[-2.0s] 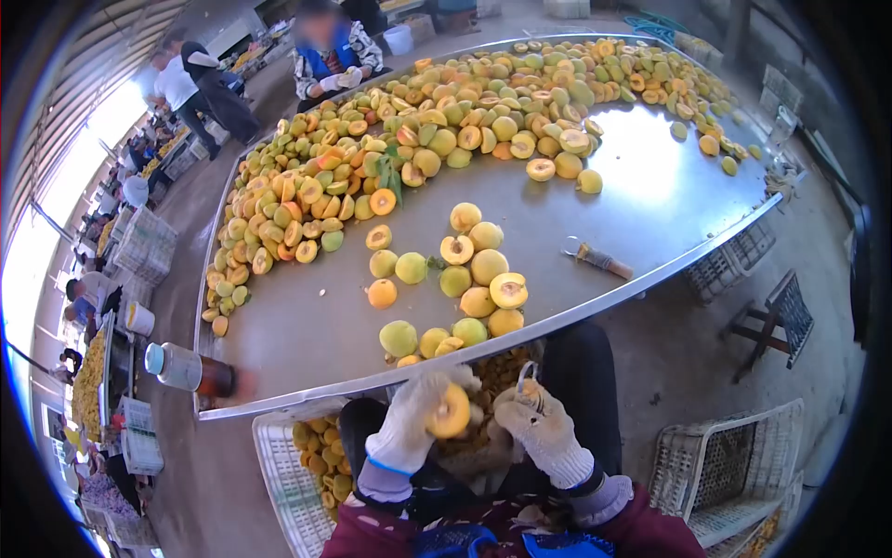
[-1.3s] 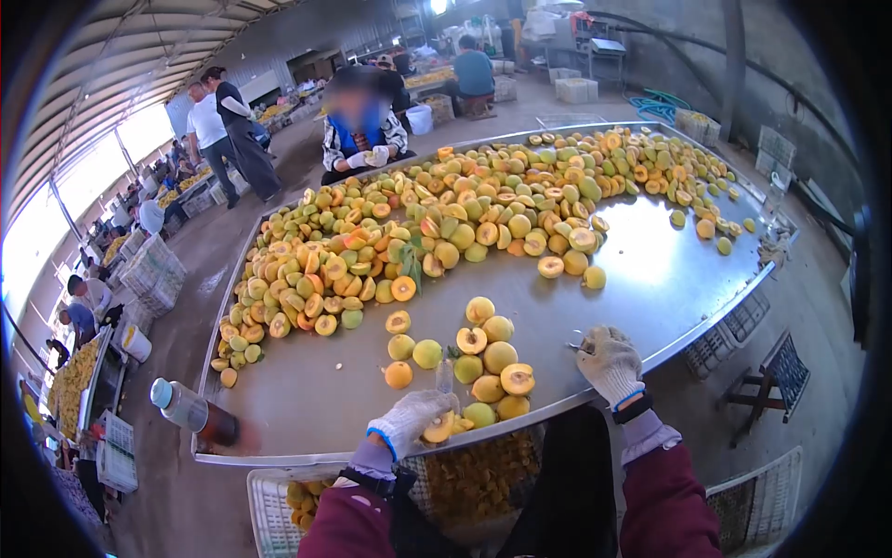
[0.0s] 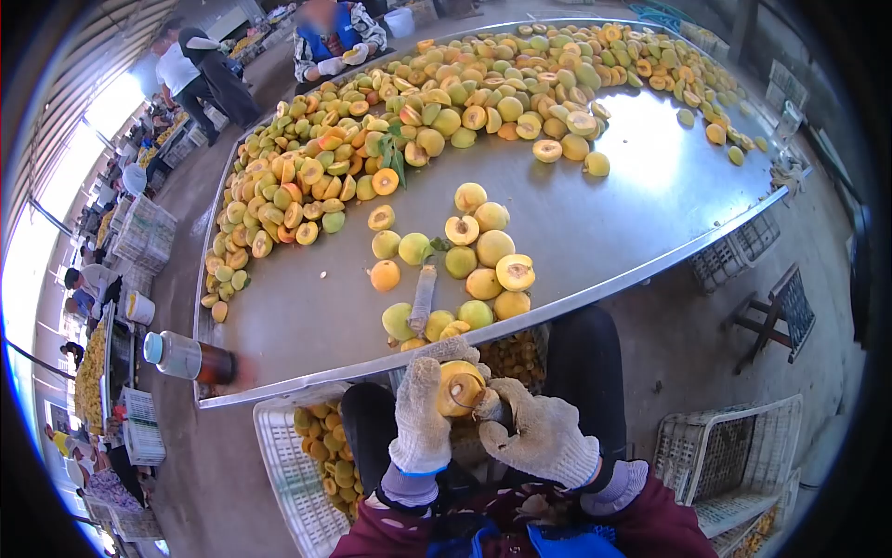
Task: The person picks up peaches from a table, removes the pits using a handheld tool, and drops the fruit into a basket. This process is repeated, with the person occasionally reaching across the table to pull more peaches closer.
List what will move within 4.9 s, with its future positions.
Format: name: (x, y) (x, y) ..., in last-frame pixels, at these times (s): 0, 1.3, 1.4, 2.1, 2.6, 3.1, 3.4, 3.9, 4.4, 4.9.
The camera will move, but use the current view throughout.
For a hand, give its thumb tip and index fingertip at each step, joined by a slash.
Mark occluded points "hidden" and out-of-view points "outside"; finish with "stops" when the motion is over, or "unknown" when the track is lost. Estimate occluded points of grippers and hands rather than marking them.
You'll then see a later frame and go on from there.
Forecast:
pitting tool with brown handle: (484, 402) hidden hidden (502, 437) (507, 444) (496, 430) (477, 435) (484, 428) (524, 340) (590, 243)
yellow peach half: (459, 386) hidden hidden (508, 416) (517, 418) (428, 403) hidden hidden hidden hidden
peach pit with flesh: hidden hidden hidden hidden hidden (488, 416) (463, 420) (474, 410) (473, 386) hidden
left hand: (418, 361)/(457, 348) (517, 397)/(521, 374) (516, 388)/(517, 368) (498, 397)/(519, 389) (512, 412)/(523, 394) (392, 370)/(432, 372) (366, 425)/(352, 401) (466, 417)/(476, 409) (463, 399)/(454, 377) (430, 314)/(415, 286)
right hand: (486, 428)/(496, 390) (498, 466)/(496, 479) (496, 458)/(494, 475) (504, 464)/(497, 484) (510, 471)/(499, 491) (496, 469)/(496, 476) (470, 468)/(486, 466) (465, 455)/(477, 443) (514, 373)/(516, 359) (592, 256)/(606, 236)

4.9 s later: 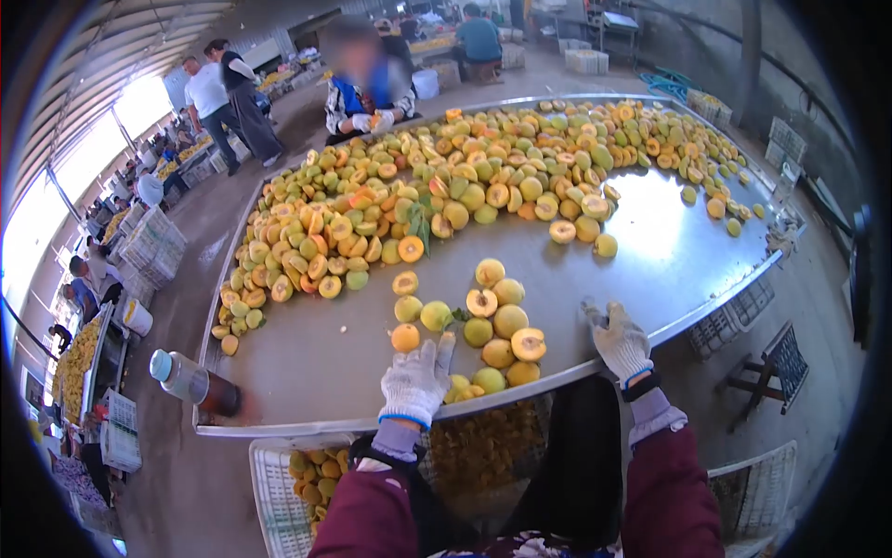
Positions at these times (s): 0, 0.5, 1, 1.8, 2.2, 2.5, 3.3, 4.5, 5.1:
pitting tool with gray wrapped handle: (445, 354) (492, 395) (564, 391) (519, 416) (495, 443) (470, 469) (406, 498) (470, 505) (513, 475)
yellow peach half: (489, 272) (489, 272) (489, 272) (449, 316) (434, 396) (439, 436) (373, 490) (453, 475) (500, 455)
left hand: (449, 377)/(437, 350) (482, 423)/(477, 393) (528, 311)/(520, 279) (458, 334)/(456, 300) (420, 377)/(439, 365) (409, 418)/(440, 400) (330, 486)/(359, 453) (447, 482)/(447, 451) (512, 447)/(516, 425)
right hand: (598, 331)/(611, 312) (500, 433)/(503, 404) (547, 410)/(543, 398) (512, 434)/(515, 415) (490, 468)/(490, 450) (467, 494)/(472, 465) (399, 518)/(409, 488) (453, 525)/(463, 501) (503, 499)/(504, 498)

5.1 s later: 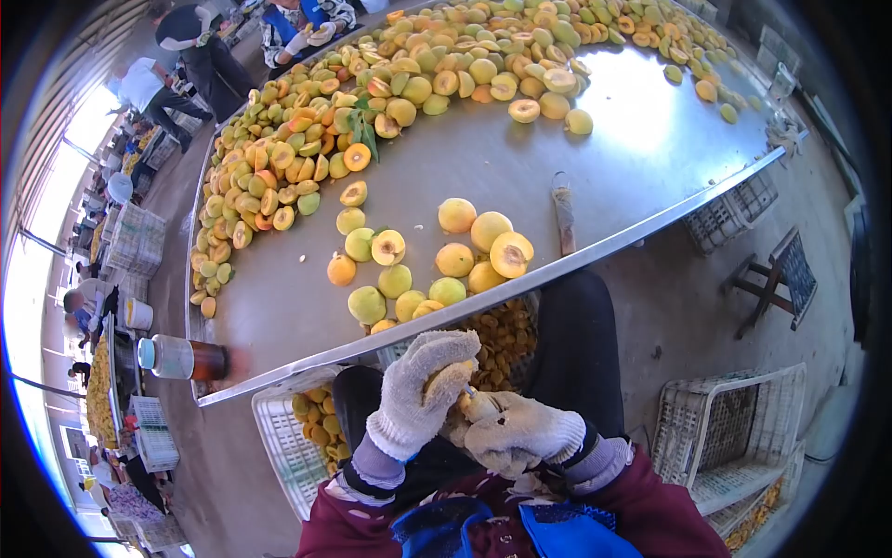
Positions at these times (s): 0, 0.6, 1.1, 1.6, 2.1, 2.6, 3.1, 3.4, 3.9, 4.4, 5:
pitting tool with gray wrapped handle: (477, 407) (471, 401) (476, 411) (477, 404) (449, 421) (458, 377) (487, 363) (492, 357) (467, 392) (464, 401) (481, 420)
yellow peach half: (457, 384) (467, 376) (478, 382) (358, 399) hidden hidden hidden hidden hidden hidden hidden
yellow peach half with dark pit: (389, 247) (389, 247) (389, 247) (389, 247) (389, 247) (390, 246) (401, 254) (447, 376) (426, 368) (448, 377) (464, 386)
peach pit with flesh: hidden hidden hidden (458, 385) (441, 395) hidden hidden hidden hidden hidden hidden
left hand: (470, 374)/(472, 345) (466, 351)/(480, 348) (458, 371)/(480, 356) (331, 378)/(349, 368) (419, 371)/(412, 344) (385, 268)/(383, 234) (413, 258)/(397, 227) (463, 367)/(458, 337) (385, 350)/(416, 325) (417, 387)/(436, 344) (477, 374)/(480, 359)
right hand: (465, 440)/(469, 437) (456, 434)/(465, 437) (479, 446)/(463, 451) (472, 440)/(470, 441) (448, 446)/(457, 428) (459, 397)/(466, 381) (469, 392)/(479, 364) (466, 380)/(483, 342) (453, 416)/(469, 394) (450, 427)/(469, 406) (460, 451)/(470, 465)

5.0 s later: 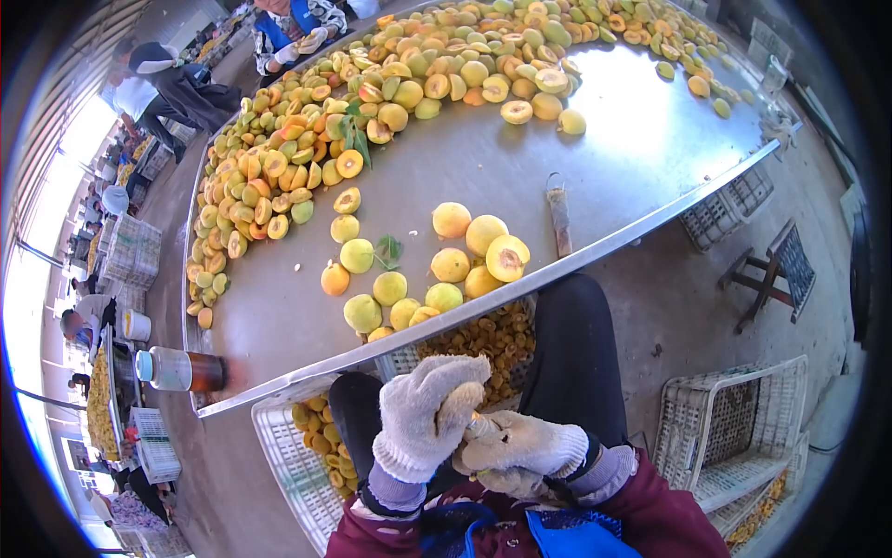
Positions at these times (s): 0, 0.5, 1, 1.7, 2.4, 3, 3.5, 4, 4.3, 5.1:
pitting tool with gray wrapped handle: (481, 427) (481, 422) (480, 428) (461, 401) (452, 407) (461, 415) (472, 445) (455, 424) (457, 412) (461, 404)
orange-red peach half: (334, 279) (334, 279) (334, 279) (339, 278) (431, 391) (437, 395) (470, 419) hidden hidden hidden
green-yellow peach half: (362, 312) (362, 312) (362, 312) (362, 312) (362, 312) (362, 312) (362, 312) (362, 312) (364, 307) (424, 392)
left hand: (475, 382)/(478, 366) (461, 405)/(482, 377) (420, 343)/(462, 346) (346, 288)/(331, 262) (406, 351)/(449, 368) (463, 426)/(442, 354) (457, 403)/(479, 395) (312, 400)/(298, 392) (374, 317)/(356, 292) (383, 376)/(415, 339)
right hand: (460, 459)/(471, 472) (490, 464)/(474, 467) (482, 468)/(469, 468) (451, 431)/(462, 431) (443, 426)/(465, 411) (451, 444)/(458, 421) (468, 481)/(464, 488) (455, 458)/(462, 458) (453, 446)/(454, 443) (448, 428)/(464, 409)

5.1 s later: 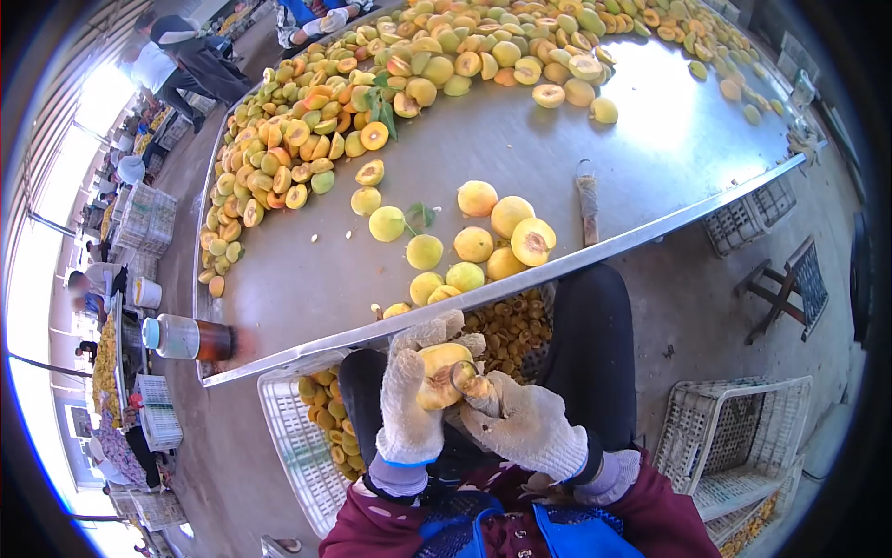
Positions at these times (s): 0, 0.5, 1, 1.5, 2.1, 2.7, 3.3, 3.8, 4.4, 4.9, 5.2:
pitting tool with gray wrapped handle: (477, 389) (491, 402) (511, 415) (500, 398) (499, 414) hidden hidden (499, 410) (503, 417) (475, 408) (486, 394)
green-yellow peach half: (442, 374) (480, 363) (472, 371) (464, 378) (476, 383) (492, 370) (490, 388) (507, 384) (449, 384) hidden hidden
peach pit with flesh: hidden hidden hidden hidden hidden hidden hidden hidden (500, 393) (470, 388) (480, 373)
left hand: (401, 354)/(436, 318) (460, 362)/(472, 336) (501, 395)/(497, 352) (495, 364)/(500, 338) (505, 381)/(507, 348) (519, 354)/(516, 330) (517, 374)/(519, 347) (473, 357)/(515, 352) (402, 351)/(454, 337) (378, 323)/(365, 297) (444, 249)/(433, 227)
right hand: (462, 413)/(480, 394) (470, 429)/(472, 432) (488, 444)/(497, 453) (481, 436)/(487, 444) (489, 455)/(476, 457) (489, 432)/(483, 441) (502, 457)/(490, 458) (494, 456)/(483, 452) (491, 466)/(490, 464) (465, 446)/(477, 448) (474, 426)/(477, 422)

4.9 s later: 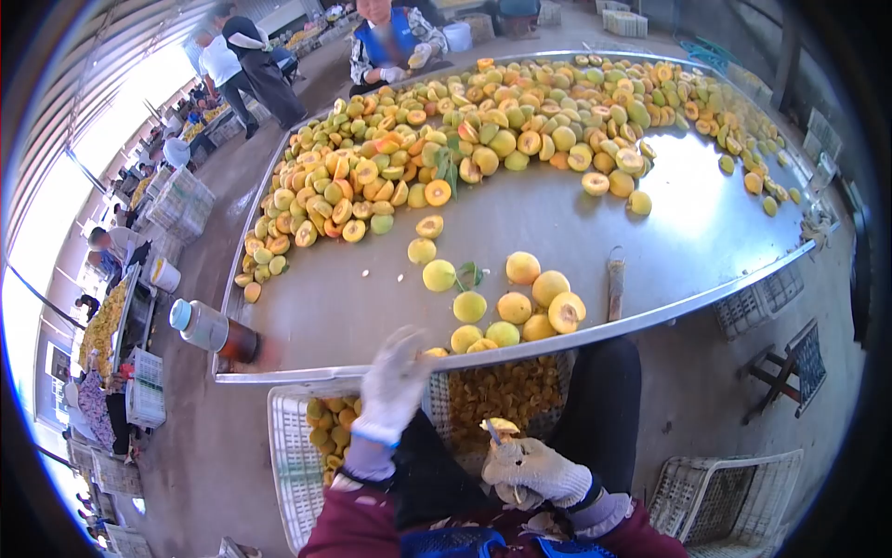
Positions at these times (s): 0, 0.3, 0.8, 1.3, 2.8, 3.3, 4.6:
pitting tool with gray wrapped handle: (502, 444) (511, 434) (505, 436) (511, 430) (520, 432) (556, 406) (534, 422)
small green peach half: (470, 306) (475, 298) (508, 393) (497, 410) hidden hidden hidden
yellow-orange peach half: (523, 268) (523, 268) (523, 268) (523, 268) (523, 268) (523, 275) (533, 397)
left hand: (425, 360)/(418, 335) (489, 307)/(481, 286) (518, 400)/(524, 374) (479, 382)/(509, 374) (455, 345)/(448, 306) (524, 286)/(532, 261) (523, 383)/(545, 368)
right hand: (488, 475)/(497, 479) (497, 459)/(498, 458) (490, 455)/(511, 438) (496, 451)/(516, 436) (510, 462)/(510, 466) (545, 430)/(547, 437) (513, 444)/(515, 441)

